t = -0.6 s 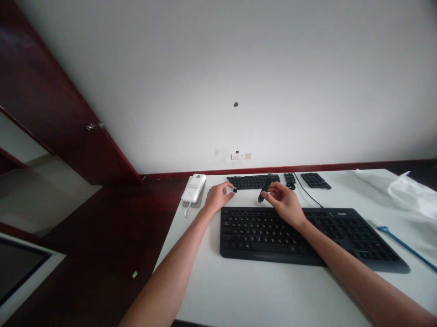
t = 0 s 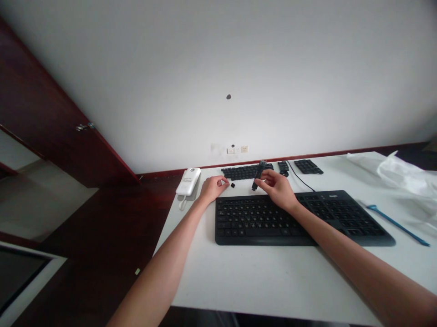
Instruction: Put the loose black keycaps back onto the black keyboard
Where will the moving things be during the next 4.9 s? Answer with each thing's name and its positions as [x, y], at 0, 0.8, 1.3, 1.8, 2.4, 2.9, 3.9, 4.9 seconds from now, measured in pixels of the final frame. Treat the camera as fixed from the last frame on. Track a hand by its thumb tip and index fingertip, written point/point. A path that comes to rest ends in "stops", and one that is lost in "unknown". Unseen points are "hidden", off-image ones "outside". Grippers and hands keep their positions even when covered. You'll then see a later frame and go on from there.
black keycap puller tool: [259, 175] [257, 175] [269, 178] [267, 189] [267, 188] [266, 189] [265, 187] [251, 218]
black keycap: [233, 185] [233, 185] [243, 181] [250, 187] [248, 187] [248, 186] [245, 192] [242, 225]
left hand: [229, 184]/[227, 185] [233, 188]/[235, 186] [245, 184]/[243, 180] [254, 195]/[246, 186] [249, 191]/[246, 185] [247, 185]/[244, 183] [233, 179]/[231, 183] [234, 183]/[234, 187]
right hand: [254, 180]/[258, 178] [254, 182]/[257, 180] [262, 183]/[262, 183] [253, 193]/[249, 185] [252, 190]/[249, 185] [252, 188]/[244, 183] [248, 195]/[246, 191] [245, 226]/[239, 225]

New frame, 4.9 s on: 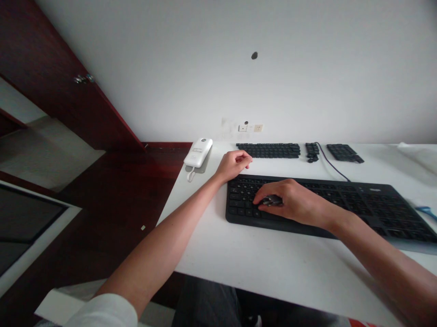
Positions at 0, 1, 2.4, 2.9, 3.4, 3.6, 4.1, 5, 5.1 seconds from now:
black keycap puller tool: [271, 200] [272, 202] [279, 174] [270, 183] [266, 188] [267, 186] [263, 188] [273, 188] [269, 193]
left hand: [252, 159]/[250, 164] [252, 160]/[250, 165] [253, 160]/[251, 166] [253, 161]/[252, 166] [254, 161]/[252, 166] [254, 161]/[252, 166] [253, 161]/[251, 166] [246, 151]/[245, 157] [240, 148]/[238, 156]
right hand: [261, 207]/[255, 205] [264, 206]/[257, 209] [258, 167]/[269, 187] [247, 188]/[269, 199] [245, 193]/[266, 203] [247, 192]/[267, 200] [244, 195]/[263, 206] [256, 196]/[277, 197] [254, 202]/[272, 202]

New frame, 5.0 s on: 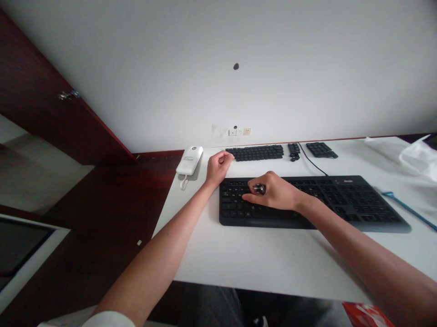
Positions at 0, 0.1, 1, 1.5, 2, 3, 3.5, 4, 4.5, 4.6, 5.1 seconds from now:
black keycap puller tool: [259, 189] [257, 193] [257, 187] [259, 165] [247, 155] [244, 157] [244, 161] [248, 159] [248, 161] [250, 159] [251, 158]
black keycap: hidden hidden hidden hidden hidden [238, 160] [240, 168] [243, 174] [243, 169] [245, 167] [247, 166]
right hand: [245, 198]/[264, 197] [244, 203]/[260, 202] [244, 196]/[256, 194] [250, 168]/[250, 168] [244, 156]/[239, 156] [242, 159]/[238, 158] [242, 167]/[239, 164] [244, 167]/[247, 166] [244, 167]/[248, 169] [247, 162]/[251, 166] [250, 167]/[246, 164]

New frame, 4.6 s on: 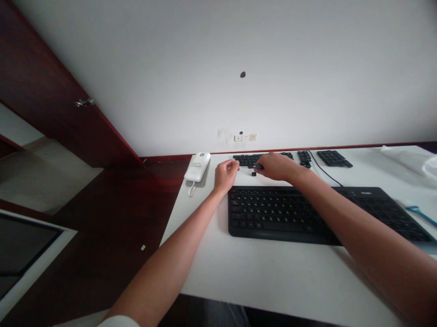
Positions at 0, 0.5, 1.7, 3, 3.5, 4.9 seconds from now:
black keycap puller tool: [259, 166] [259, 166] [259, 191] [259, 197] [259, 200] [252, 202]
right hand: [256, 170]/[260, 174] [259, 175]/[254, 171] [269, 205]/[270, 209] [270, 214]/[269, 209] [273, 216]/[269, 211] [268, 215]/[262, 214]

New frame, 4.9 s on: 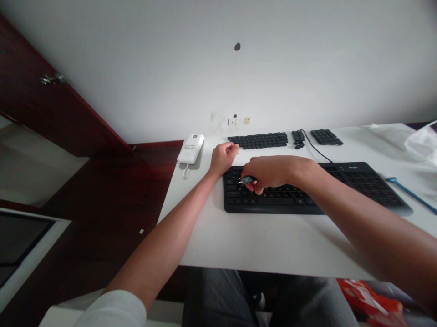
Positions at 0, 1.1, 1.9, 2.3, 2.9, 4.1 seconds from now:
black keycap puller tool: [247, 180] [252, 173] [276, 168] [269, 181] [266, 186] [272, 181]
black keycap: hidden [251, 181] hidden hidden [257, 194] [263, 191]
right hand: [262, 191]/[257, 190] [257, 187]/[257, 183] [277, 146]/[272, 170] [255, 198]/[261, 188] [260, 194]/[262, 196] [264, 199]/[261, 191]

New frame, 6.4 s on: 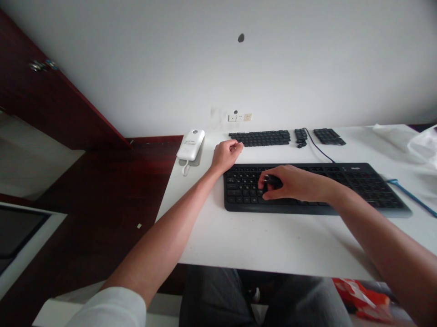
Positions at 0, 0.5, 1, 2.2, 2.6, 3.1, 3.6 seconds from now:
black keycap puller tool: [274, 182] [299, 157] [284, 167] [277, 173] [302, 152] [290, 153] [287, 151]
left hand: [242, 144]/[238, 155] [242, 144]/[238, 155] [243, 144]/[238, 155] [243, 144]/[239, 155] [243, 144]/[239, 155] [242, 144]/[238, 155] [248, 177]/[251, 177]
right hand: [263, 198]/[261, 190] [273, 153]/[294, 172] [260, 166]/[283, 182] [255, 170]/[274, 186] [282, 145]/[292, 164] [275, 146]/[284, 162] [276, 145]/[285, 161]

